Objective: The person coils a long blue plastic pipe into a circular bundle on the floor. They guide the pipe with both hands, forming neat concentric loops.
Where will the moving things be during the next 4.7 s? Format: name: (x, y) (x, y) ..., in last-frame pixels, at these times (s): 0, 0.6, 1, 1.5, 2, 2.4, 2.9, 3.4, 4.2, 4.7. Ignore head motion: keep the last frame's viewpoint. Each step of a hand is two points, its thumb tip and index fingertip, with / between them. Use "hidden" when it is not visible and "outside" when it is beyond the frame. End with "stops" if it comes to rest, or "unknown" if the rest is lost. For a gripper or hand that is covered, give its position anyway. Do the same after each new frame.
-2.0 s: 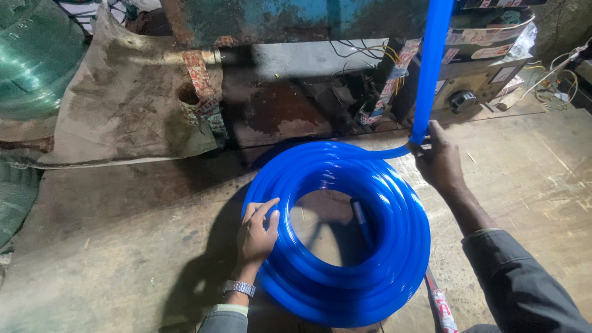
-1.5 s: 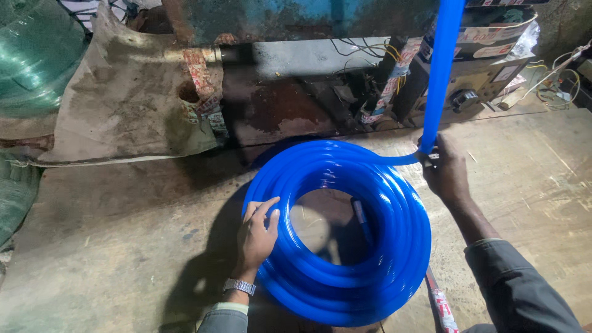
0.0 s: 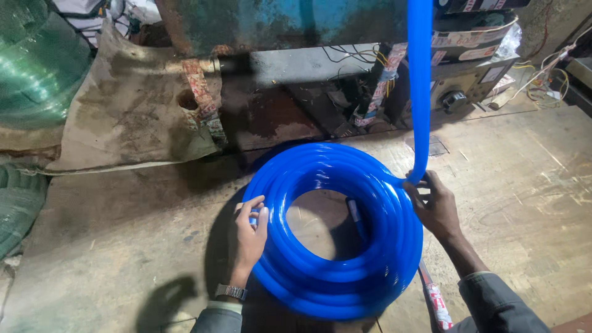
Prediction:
long blue plastic pipe: (330, 172) (340, 173) (368, 177) (374, 175) (371, 175) (371, 177) (373, 175) (364, 175) (357, 175) (356, 174)
left hand: (266, 209)/(264, 199) (382, 81)/(358, 51) (441, 79)/(405, 55) (372, 128)/(361, 101) (354, 162)/(371, 147) (369, 177)/(386, 180) (380, 208)/(379, 229) (374, 219)/(375, 237) (375, 239)/(375, 271) (367, 247)/(369, 274)
right hand: (403, 184)/(411, 174) (393, 224)/(401, 199) (391, 226)/(400, 201) (397, 220)/(401, 203) (417, 208)/(406, 198) (419, 204)/(406, 203) (406, 205)/(404, 197) (404, 208)/(406, 200) (394, 213)/(399, 203) (395, 217)/(397, 204)

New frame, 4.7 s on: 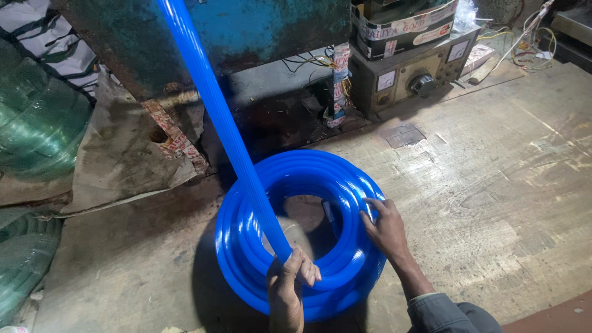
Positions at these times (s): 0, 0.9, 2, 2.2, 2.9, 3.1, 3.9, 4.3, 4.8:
long blue plastic pipe: (303, 178) (293, 180) (285, 186) (285, 187) (284, 190) (283, 190) (284, 186) stops
left hand: (298, 248)/(302, 273) (282, 264)/(297, 288) (265, 276)/(282, 286) (266, 277)/(283, 287) (221, 242)/(232, 245) (212, 234)/(218, 239) (212, 235)/(223, 228) (216, 233)/(226, 237) (226, 232)/(219, 223)
right hand: (360, 212)/(363, 199) (359, 227)/(367, 206) (325, 295)/(329, 275) (324, 296)/(328, 275) (323, 296)/(328, 277) (319, 298)/(325, 282) (324, 298)/(312, 280) (323, 299)/(306, 285) (312, 302)/(294, 289)

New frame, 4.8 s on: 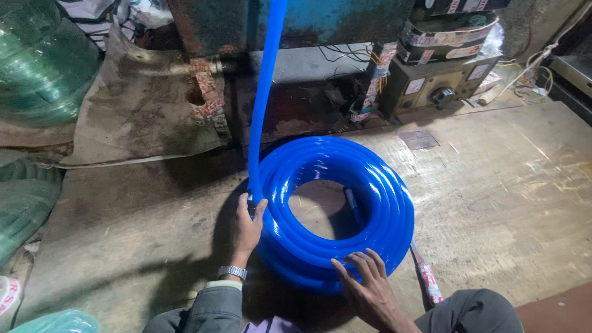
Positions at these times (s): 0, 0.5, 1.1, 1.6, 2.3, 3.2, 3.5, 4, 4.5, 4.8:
long blue plastic pipe: (327, 164) (328, 164) (328, 162) (326, 161) (313, 157) (318, 156) stops
left hand: (264, 202)/(252, 193) (266, 205)/(251, 191) (270, 204)/(254, 187) (270, 205)/(257, 188) (267, 198)/(261, 183) (267, 200)/(267, 187) stops
right hand: (347, 275)/(334, 260) (339, 279)/(328, 260) (340, 278)/(328, 259) (330, 263)/(323, 249) (285, 29)/(294, 10) (361, 44)/(375, 32) (368, 58)/(380, 43) (360, 75)/(370, 59) (371, 86)/(386, 71) (367, 96)/(380, 81)

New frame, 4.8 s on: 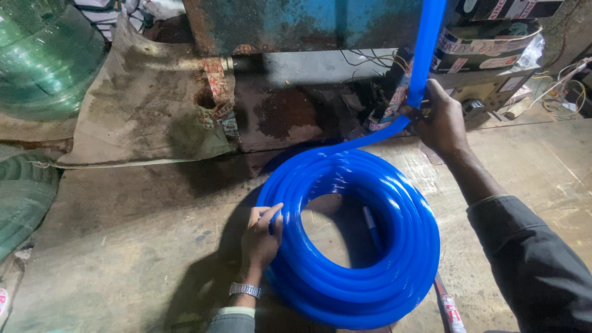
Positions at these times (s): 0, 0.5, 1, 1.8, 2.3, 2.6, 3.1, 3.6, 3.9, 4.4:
long blue plastic pipe: (344, 176) (345, 174) (344, 174) (347, 173) (347, 173) (347, 173) (346, 174) (353, 178) (359, 181) (361, 183)
left hand: (279, 213)/(281, 203) (281, 214)/(282, 204) (280, 215)/(282, 204) (280, 213)/(279, 201) (278, 214)/(279, 201) (271, 211)/(277, 201) (271, 215)/(270, 202) (272, 221)/(272, 208) (277, 232)/(275, 218) (290, 245)/(280, 225)
right hand: (400, 109)/(416, 93) (413, 116)/(425, 101) (421, 127)/(433, 116) (427, 135)/(439, 125) (424, 146)/(434, 136) (417, 156)/(424, 143) (413, 168)/(422, 158) (429, 160)/(436, 145) (438, 164)/(443, 153) (441, 198)/(453, 185)

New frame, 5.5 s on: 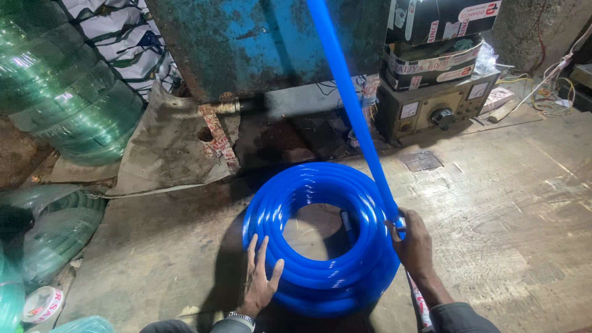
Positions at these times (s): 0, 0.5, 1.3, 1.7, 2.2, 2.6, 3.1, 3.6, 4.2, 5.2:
long blue plastic pipe: (321, 189) (320, 188) (334, 189) (329, 192) (333, 187) (327, 189) (327, 189) (326, 189) (325, 189) (318, 188)
left hand: (281, 261)/(266, 236) (272, 241)/(260, 229) (332, 145)/(318, 133) (311, 177)/(317, 159) (320, 194)/(335, 178) (320, 212)/(342, 208) (315, 232)/(338, 231) (314, 240)/(337, 240) (309, 250)/(333, 251) (315, 261)/(321, 288)
right hand: (385, 222)/(395, 209) (379, 232)/(387, 215) (378, 235)/(381, 220) (390, 235)/(393, 213) (402, 224)/(396, 215) (394, 226)/(401, 218) (407, 219)/(410, 205) (397, 226)/(401, 217) (388, 230)/(395, 218) (382, 243)/(395, 223)

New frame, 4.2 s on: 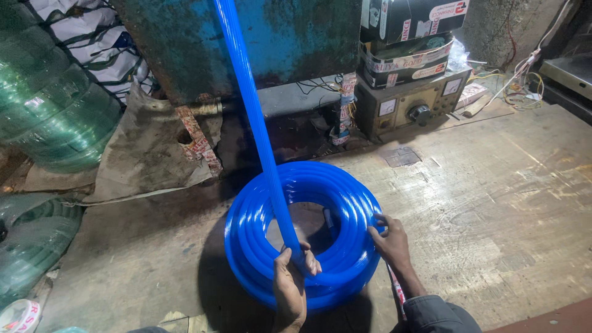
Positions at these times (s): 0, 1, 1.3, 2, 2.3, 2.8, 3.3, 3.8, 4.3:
long blue plastic pipe: (303, 187) (297, 187) (295, 187) (291, 188) stops
left hand: (286, 248)/(310, 248) (293, 259)/(299, 285) (286, 262)/(299, 286) (273, 263)/(276, 256) (277, 273)/(277, 265) (254, 262)/(244, 245) (219, 228)/(197, 243) (218, 234)/(226, 230) (224, 231)/(230, 235)
right hand: (367, 225)/(374, 214) (362, 238)/(374, 218) (360, 246)/(376, 225) (346, 280)/(338, 265) (335, 294)/(330, 281) (328, 291)/(326, 276) (323, 293)/(311, 279) (322, 297)/(311, 285) (320, 304)/(305, 287)

